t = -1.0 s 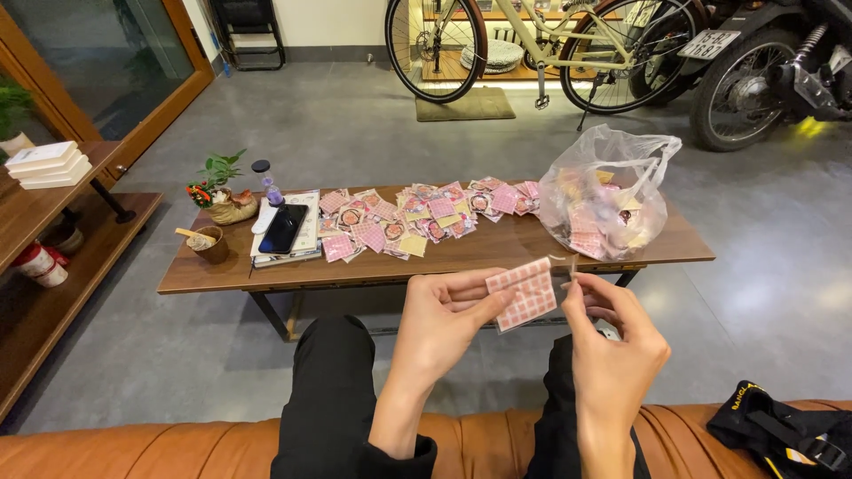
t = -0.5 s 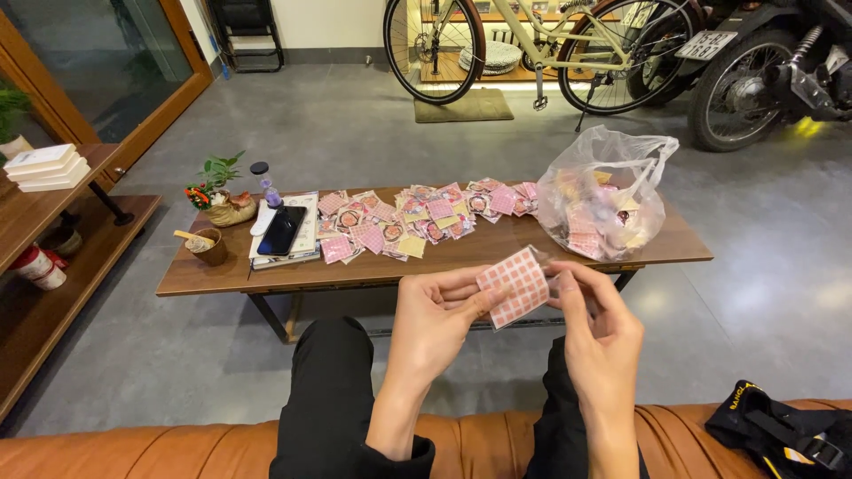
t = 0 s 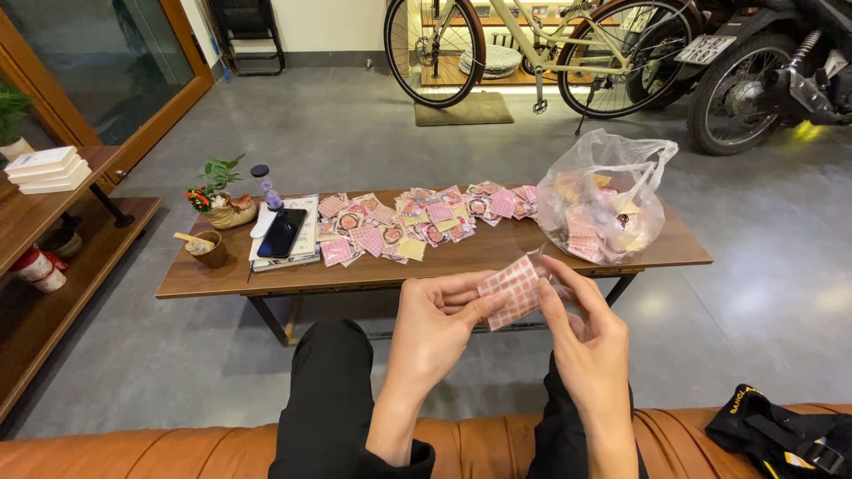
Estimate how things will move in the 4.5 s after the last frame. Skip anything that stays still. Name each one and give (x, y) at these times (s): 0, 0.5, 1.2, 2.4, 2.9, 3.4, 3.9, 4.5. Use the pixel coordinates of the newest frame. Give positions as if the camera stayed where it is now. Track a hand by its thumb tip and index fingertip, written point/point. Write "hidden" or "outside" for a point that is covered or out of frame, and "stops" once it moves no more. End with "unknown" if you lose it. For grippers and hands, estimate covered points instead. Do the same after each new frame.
pink checkered packet in clear plastic sleeve: (511, 293) (513, 293) (507, 281) (536, 296) (529, 296) (510, 294) (508, 296) (508, 301)
left hand: (505, 297)/(507, 275) (500, 292)/(500, 273) (504, 285)/(499, 271) (527, 301)/(532, 287) (528, 299)/(526, 276) (505, 274)/(514, 287) (503, 280)/(509, 272) (495, 282)/(500, 272)
right hand: (542, 289)/(541, 261) (553, 294)/(549, 295) (571, 284)/(579, 296) (556, 288)/(547, 285) (549, 288)/(544, 286) stops

